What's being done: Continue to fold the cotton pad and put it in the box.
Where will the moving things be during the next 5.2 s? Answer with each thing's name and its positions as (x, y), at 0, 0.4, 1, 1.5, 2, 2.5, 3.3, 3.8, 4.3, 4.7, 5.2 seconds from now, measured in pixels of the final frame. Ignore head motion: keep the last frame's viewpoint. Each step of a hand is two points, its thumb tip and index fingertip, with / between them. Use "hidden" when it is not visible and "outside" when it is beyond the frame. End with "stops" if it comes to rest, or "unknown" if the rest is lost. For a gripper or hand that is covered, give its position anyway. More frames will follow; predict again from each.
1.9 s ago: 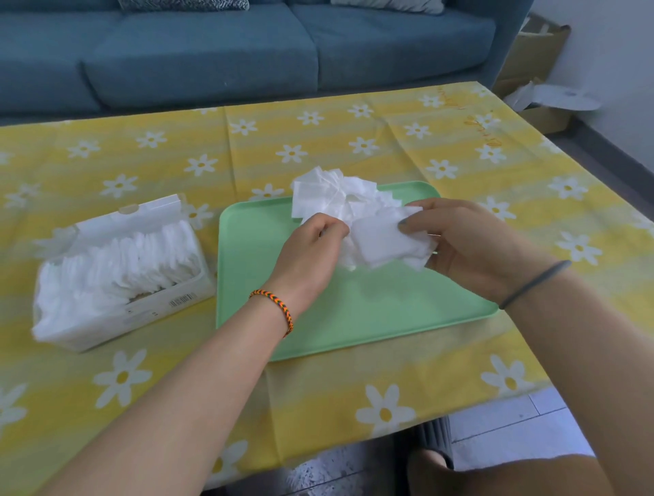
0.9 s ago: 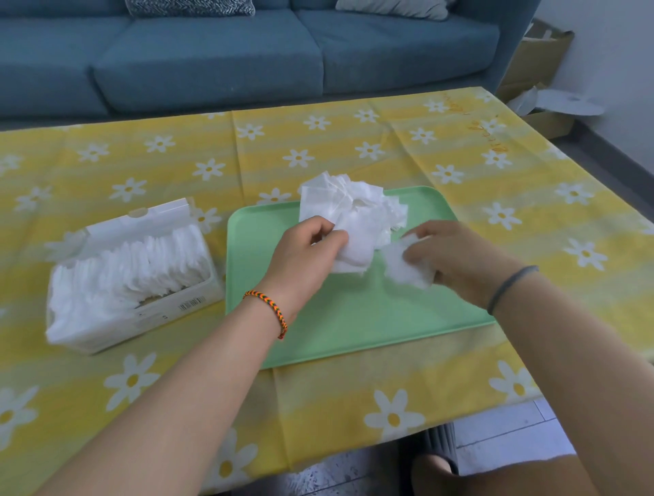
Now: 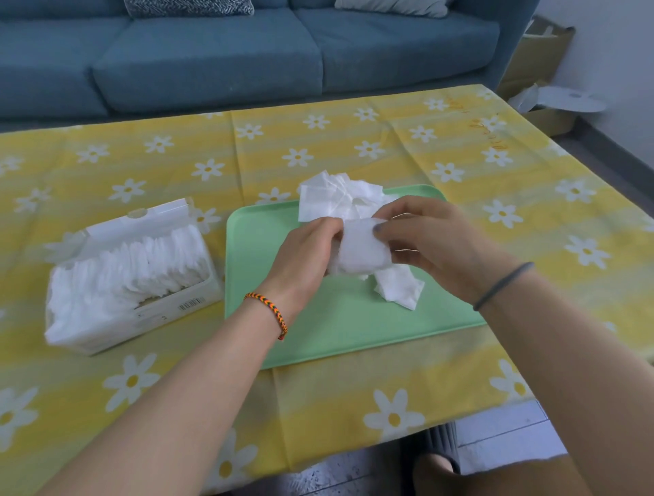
stack of white cotton pads: (354, 252) (356, 251) (350, 252) (356, 258) (356, 252) (350, 250) (345, 252) (340, 245) (325, 242) stops
white cotton pad: (399, 283) (399, 283) (394, 275) (367, 245) (358, 249) hidden hidden hidden hidden hidden hidden
white cotton pad: hidden hidden hidden (395, 282) (395, 282) (388, 288) (352, 239) (340, 242) hidden hidden hidden
white cotton pad: hidden hidden hidden hidden hidden hidden hidden hidden (382, 211) (378, 206) (336, 237)
left hand: (346, 221)/(347, 232) (339, 242)/(334, 232) (327, 247)/(344, 240) (342, 236)/(356, 242) (340, 241)/(340, 233) (321, 247)/(343, 237) (329, 226)/(349, 235) (323, 236)/(321, 224) (312, 236)/(319, 228) (310, 242)/(315, 223) (309, 220)/(323, 229)
right hand: (378, 234)/(373, 225) (383, 233)/(382, 226) (401, 265)/(400, 259) (374, 245)/(376, 231) (387, 230)/(388, 219) (400, 281)/(399, 271) (362, 238)/(370, 214) (355, 243)/(365, 220) (380, 251)/(359, 229) (386, 202)/(380, 190) (343, 230)/(351, 216)

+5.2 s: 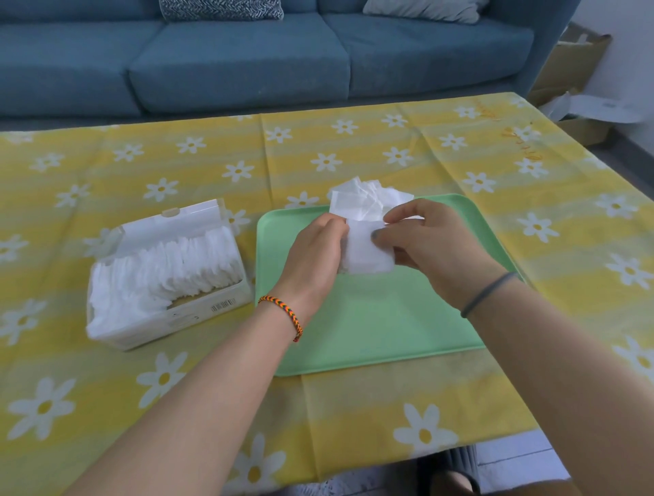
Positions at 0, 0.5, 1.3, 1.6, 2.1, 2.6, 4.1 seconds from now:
stack of white cotton pads: (360, 252) (356, 247) (316, 232) (315, 235) (318, 236) (340, 249) (350, 246)
white cotton pad: hidden hidden (353, 256) (353, 256) (363, 250) (360, 244) (354, 242)
left hand: (344, 227)/(357, 236) (338, 233)/(333, 220) (308, 231)/(307, 219) (303, 237)/(306, 221) (305, 237)/(307, 222) (335, 224)/(347, 233) (339, 221)/(342, 233)
right hand: (378, 238)/(385, 225) (377, 237)/(381, 225) (367, 271)/(346, 254) (367, 279)/(346, 269) (372, 252)/(373, 249) (374, 248)/(369, 228) (373, 236)/(370, 232)

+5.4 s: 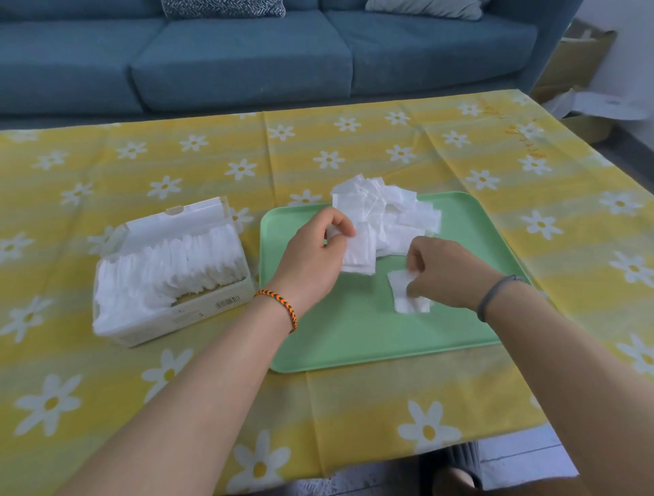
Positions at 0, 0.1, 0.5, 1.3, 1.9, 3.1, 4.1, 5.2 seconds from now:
stack of white cotton pads: (356, 251) (355, 251) (357, 255) (338, 242) (315, 231) (315, 228) (331, 228) (333, 227)
white cotton pad: (409, 290) (409, 298) (390, 232) (339, 238) hidden hidden hidden hidden
white cotton pad: hidden hidden hidden hidden hidden (353, 211) (338, 220) hidden
left hand: (333, 241)/(350, 235) (335, 244)/(349, 235) (336, 244)/(358, 235) (316, 233)/(311, 213) (300, 229)/(308, 219) (291, 228)/(313, 214) (323, 201)/(317, 218) (311, 223)/(325, 216)
right hand: (416, 285)/(413, 271) (412, 283)/(409, 264) (402, 229)/(395, 213) (391, 222)/(386, 211) (375, 235)/(364, 217) (362, 204)/(358, 180) (346, 222)/(348, 204) (388, 254)/(370, 244)

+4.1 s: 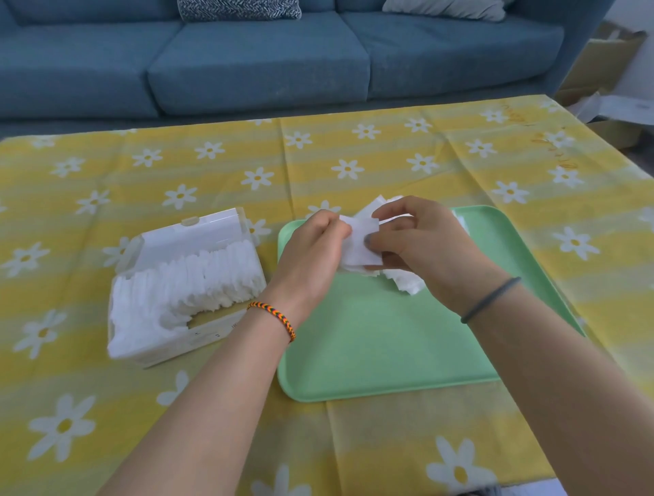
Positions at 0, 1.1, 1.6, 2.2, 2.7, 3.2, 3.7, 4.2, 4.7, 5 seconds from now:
stack of white cotton pads: (356, 250) (356, 246) (361, 251) (370, 252) (367, 249) (381, 257) (378, 260) (381, 264) (374, 254) (371, 256)
white cotton pad: hidden (407, 271) (402, 228) (377, 240) hidden hidden hidden hidden hidden hidden
white cotton pad: hidden hidden hidden (423, 304) (423, 304) (432, 322) (434, 283) (392, 253) (377, 251) hidden
left hand: (348, 222)/(341, 238) (333, 241)/(347, 234) (345, 245)/(361, 233) (371, 226)/(374, 229) (358, 236)/(347, 219) (368, 240)/(366, 240) (363, 260)/(374, 246) (366, 233)/(379, 237) (357, 246)/(350, 228) (349, 245)/(364, 244)
right hand: (371, 243)/(372, 223) (413, 275)/(393, 262) (409, 231)/(410, 215) (382, 244)/(390, 234) (434, 290)/(406, 275) (436, 310)/(427, 291) (431, 276)/(441, 271) (398, 252)/(405, 256) (424, 248)/(421, 248) (437, 298)/(406, 286)

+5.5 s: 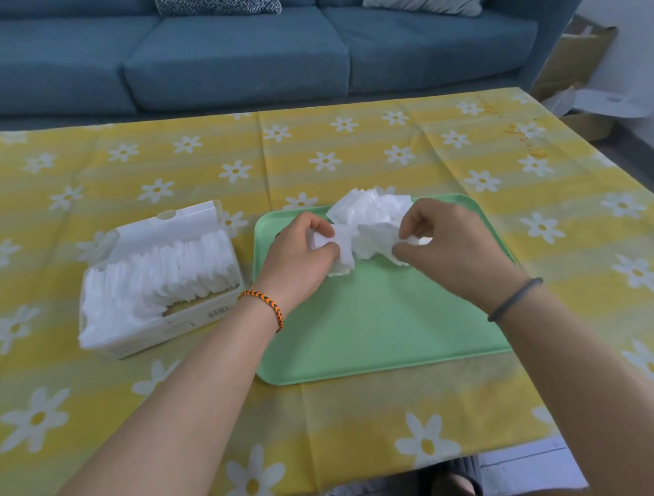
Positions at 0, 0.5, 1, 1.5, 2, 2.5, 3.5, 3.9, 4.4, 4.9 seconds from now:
stack of white cotton pads: (336, 250) (339, 250) (349, 265) (348, 261) (352, 261) (355, 263) (344, 241) (353, 246) (360, 254) (356, 253)
white cotton pad: (378, 241) (373, 239) (371, 248) (365, 236) (364, 241) (366, 241) hidden hidden hidden hidden
white cotton pad: hidden (386, 229) (378, 234) (419, 176) (369, 234) (370, 234) hidden hidden hidden hidden
white cotton pad: hidden (419, 256) (419, 256) (419, 256) (419, 256) (419, 256) (419, 256) (427, 256) (373, 238) (360, 238)
left hand: (335, 246)/(334, 231) (323, 222)/(339, 227) (357, 236)/(350, 251) (345, 223)/(340, 243) (345, 223)/(340, 246) (357, 226)/(342, 247) (326, 230)/(322, 218) (341, 237)/(346, 228) (345, 237)/(360, 230) (354, 238)/(359, 230)
right hand: (404, 246)/(403, 237) (398, 228)/(393, 214) (391, 222)/(386, 213) (438, 181)/(445, 171) (383, 227)/(385, 223) (386, 230)/(385, 227) (419, 263)/(404, 257) (432, 274)/(424, 263) (378, 240)/(385, 218) (367, 244)/(378, 224)

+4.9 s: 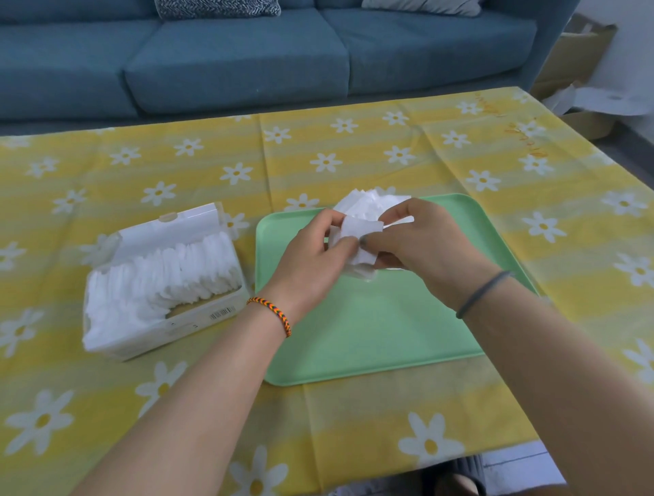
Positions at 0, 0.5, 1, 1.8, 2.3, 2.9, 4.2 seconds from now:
stack of white cotton pads: (357, 254) (329, 241) (322, 241) (346, 252) (346, 247) (333, 246) (351, 245)
white cotton pad: hidden hidden (377, 247) (351, 237) (347, 239) hidden hidden
white cotton pad: hidden hidden hidden hidden hidden (395, 244) (353, 229)
left hand: (355, 238)/(360, 231) (302, 235)/(317, 228) (313, 238)/(314, 228) (336, 232)/(341, 236) (330, 236)/(321, 218) (327, 242)/(327, 234) (339, 221)/(334, 236)
right hand: (368, 244)/(379, 224) (390, 257)/(358, 244) (381, 250)/(362, 231) (362, 229)/(370, 213) (382, 214)/(386, 207) (388, 236)/(380, 225) (364, 228)/(366, 225)

